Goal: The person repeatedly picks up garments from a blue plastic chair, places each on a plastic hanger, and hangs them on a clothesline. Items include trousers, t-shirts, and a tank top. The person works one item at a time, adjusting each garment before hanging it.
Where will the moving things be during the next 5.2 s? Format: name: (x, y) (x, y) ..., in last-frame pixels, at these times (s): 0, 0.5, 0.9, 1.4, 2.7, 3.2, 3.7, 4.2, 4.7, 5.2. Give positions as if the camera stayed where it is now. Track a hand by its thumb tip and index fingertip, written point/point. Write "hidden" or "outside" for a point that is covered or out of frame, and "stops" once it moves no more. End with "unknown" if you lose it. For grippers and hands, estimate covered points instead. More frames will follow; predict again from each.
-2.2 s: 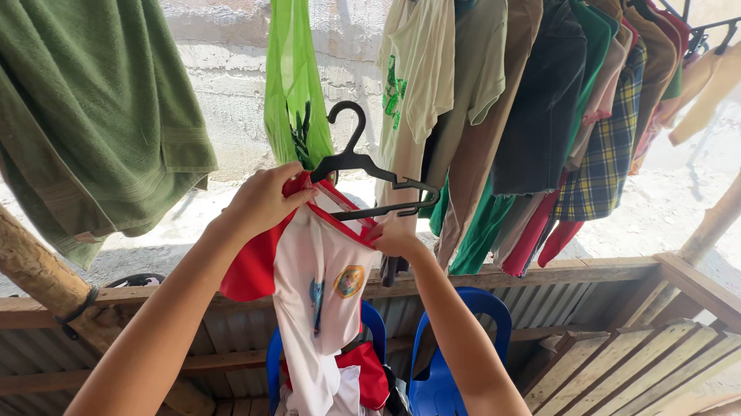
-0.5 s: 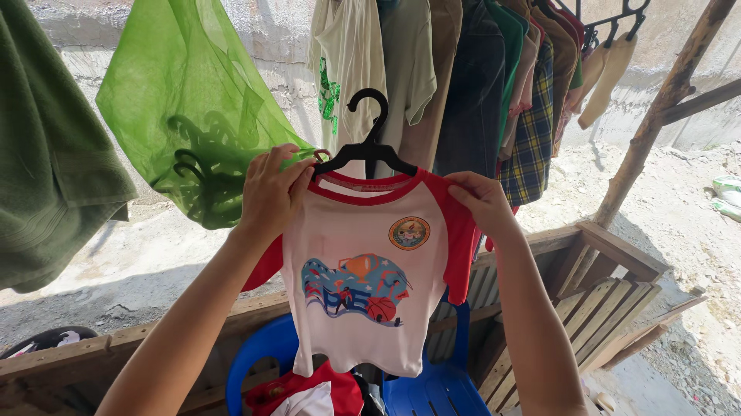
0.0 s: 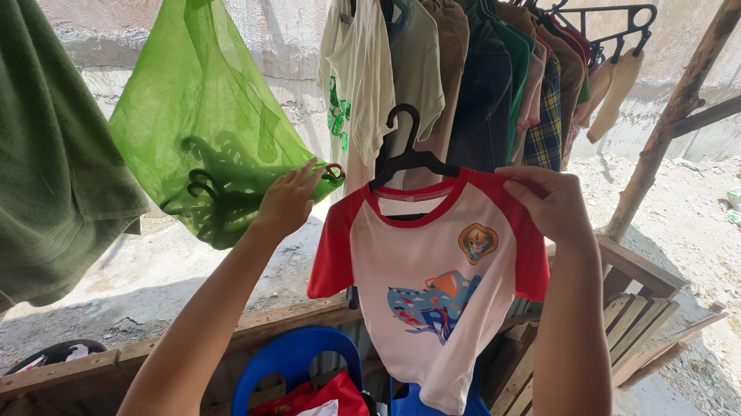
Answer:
white T-shirt with red sleeves: (431, 283) (432, 249) (343, 132) (344, 122) (387, 135) stops
black plastic hanger: (411, 162) (393, 103) outside outside (423, 7) hidden hidden hidden hidden hidden
small white T-shirt with red sleeves: (321, 410) (321, 410) (321, 410) (321, 410) (321, 410) (321, 410) (321, 410) (302, 383) (306, 343) (297, 344)
green plastic bag of hangers: (208, 133) (220, 137) (219, 131) (273, 124) (263, 106) (212, 181) stops
left hand: (309, 205)/(318, 171) (273, 216)/(266, 203) (251, 223)/(247, 204) (278, 223)/(271, 201) (310, 190)/(313, 165) (258, 300)/(256, 270) (256, 381)/(252, 353) (264, 375)/(256, 363) (282, 359)/(263, 349) (264, 282)/(276, 277)
right hand: (509, 185)/(502, 174) (478, 125)/(472, 112) (390, 19)/(389, 1) (368, 24)/(367, 13) (429, 104)/(448, 69) (344, 284)/(344, 264) (318, 393)/(306, 362) (309, 330)/(307, 334) (330, 270)/(325, 270) (325, 314)/(316, 323)

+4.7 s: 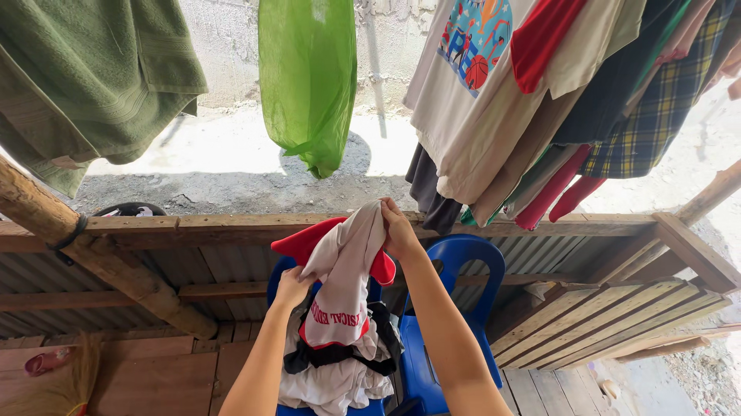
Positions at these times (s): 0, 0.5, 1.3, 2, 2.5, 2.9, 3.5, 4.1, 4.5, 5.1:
small white T-shirt with red sleeves: (344, 268) (335, 268) (343, 212) (369, 252) (395, 234) (370, 246) (313, 255) (308, 256) (312, 256) (333, 229)
black plastic hanger: hidden hidden hidden hidden hidden hidden hidden (305, 78) outside (521, 51)
left hand: (318, 276)/(302, 263) (317, 203)/(328, 200) (332, 155)/(323, 142) (324, 186)/(339, 183) (378, 195)/(374, 197) (330, 179)/(325, 176) (315, 182)/(315, 185) (300, 178)/(302, 180) (310, 176)/(312, 179) (350, 117)/(345, 118)
right hand: (383, 205)/(378, 204) (364, 245)/(354, 251) (381, 218)/(373, 214) (413, 189)/(409, 184) (397, 183)/(397, 185) (417, 185)/(421, 180) (386, 54)/(379, 49) (347, 78)/(342, 78) outside (621, 139)/(602, 135)

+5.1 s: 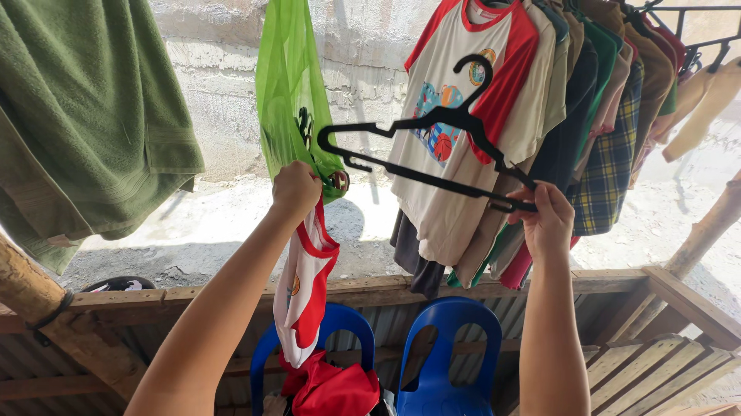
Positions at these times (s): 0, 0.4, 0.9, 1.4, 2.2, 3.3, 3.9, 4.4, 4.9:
small white T-shirt with red sleeves: (303, 283) (344, 278) (380, 262) (356, 263) (368, 262) (447, 227) (443, 111) (441, 127) (440, 117)
black plastic hanger: (452, 120) (473, 179) (445, 171) (417, 168) (387, 170) (474, 81) outside outside hidden
left hand: (316, 180)/(312, 181) (362, 166)/(355, 170) (417, 174)/(401, 172) (394, 189)/(371, 183) (332, 185)/(323, 181) (392, 135)/(384, 111) (374, 132)/(365, 104) (342, 160)/(333, 133) (303, 250)/(297, 221)
right hand: (544, 187)/(529, 184) (567, 235)/(551, 235) (536, 231)/(518, 227) (408, 248)/(403, 242) (424, 203)/(424, 191) (574, 123)/(566, 121) outside/(532, 1) (500, 60)/(534, 37) (359, 251)/(365, 224)

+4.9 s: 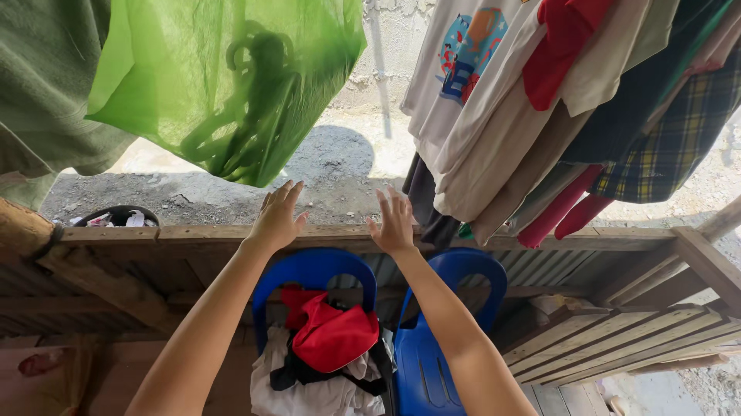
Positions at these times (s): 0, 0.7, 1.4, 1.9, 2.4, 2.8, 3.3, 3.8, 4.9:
red trousers with white lettering: (331, 330) (329, 334) (337, 232) (347, 265) (327, 281) (329, 237) (295, 256) (276, 260) (291, 274)
left hand: (305, 217)/(299, 182) (255, 318)/(248, 289) (330, 272)/(317, 244) (336, 204)/(350, 217) (308, 203)/(316, 204) (257, 163)/(260, 171) (260, 175)/(265, 180) (244, 171)/(251, 176) (261, 186)/(259, 184)
right hand: (369, 220)/(378, 190) (308, 353)/(308, 344) (364, 181)/(352, 182) (355, 279)/(348, 238) (362, 185)/(355, 200) (379, 199)/(368, 185) (369, 31)/(384, 22) (353, 62)/(350, 62) (472, 0)/(460, 17)

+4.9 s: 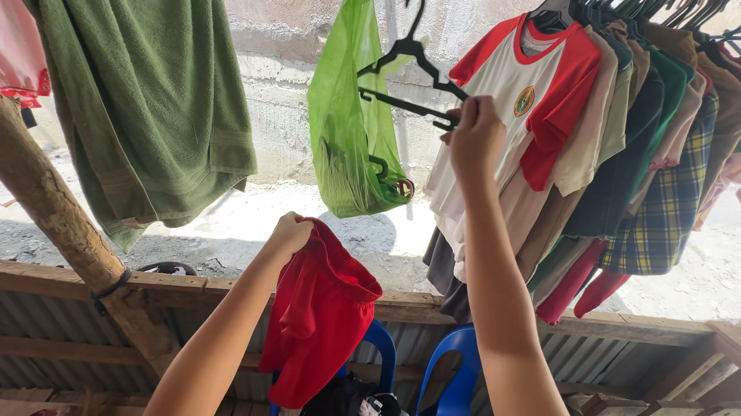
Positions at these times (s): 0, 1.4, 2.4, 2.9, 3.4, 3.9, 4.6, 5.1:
red trousers with white lettering: (318, 310) (313, 278) (295, 296) (357, 280) (364, 285) (388, 276) (392, 259) (530, 239)
black plastic hanger: (408, 55) (361, 214) (331, 208) (369, 226) (374, 208) (387, 201) (410, 181) (551, 120)
left hand: (310, 223)/(308, 223) (337, 211)/(316, 208) (299, 234)/(276, 227) (331, 256)/(316, 249) (332, 223)/(323, 225) (351, 234)/(357, 218) (347, 205)/(352, 193) (403, 171)/(404, 140)
right hand: (470, 104)/(463, 113) (387, 238)/(402, 256) (365, 254)/(358, 247) (445, 203)/(434, 199) (432, 234)/(432, 216) (440, 221)/(443, 216) (487, 214)/(482, 198) (621, 157)/(621, 140)

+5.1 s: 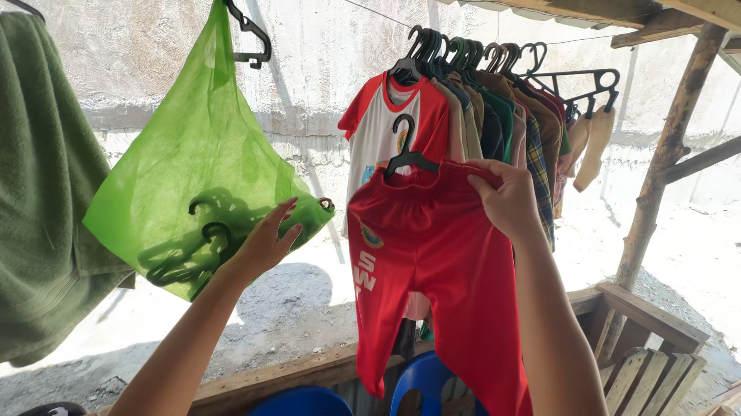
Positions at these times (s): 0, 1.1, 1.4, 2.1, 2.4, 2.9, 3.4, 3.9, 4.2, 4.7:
red trousers with white lettering: (434, 260) (368, 216) stops
black plastic hanger: (408, 159) (397, 58) hidden hidden hidden hidden hidden hidden hidden hidden
black garment: outside outside outside outside outside outside (277, 384) (262, 392) (271, 407) (273, 372)
left hand: (300, 229)/(294, 199) (286, 208)/(274, 171) (249, 282)/(233, 248) outside/(209, 388) outside/(205, 411) outside (244, 375)/(248, 363) (222, 362)/(208, 354) (190, 382)/(188, 375) (205, 382)/(194, 390)
right hand: (470, 178)/(465, 164) (417, 104)/(431, 82) (350, 249)/(345, 241) outside outside outside (306, 336)/(305, 333) (272, 389)/(276, 368) (290, 343)/(286, 339) (305, 300)/(300, 300)

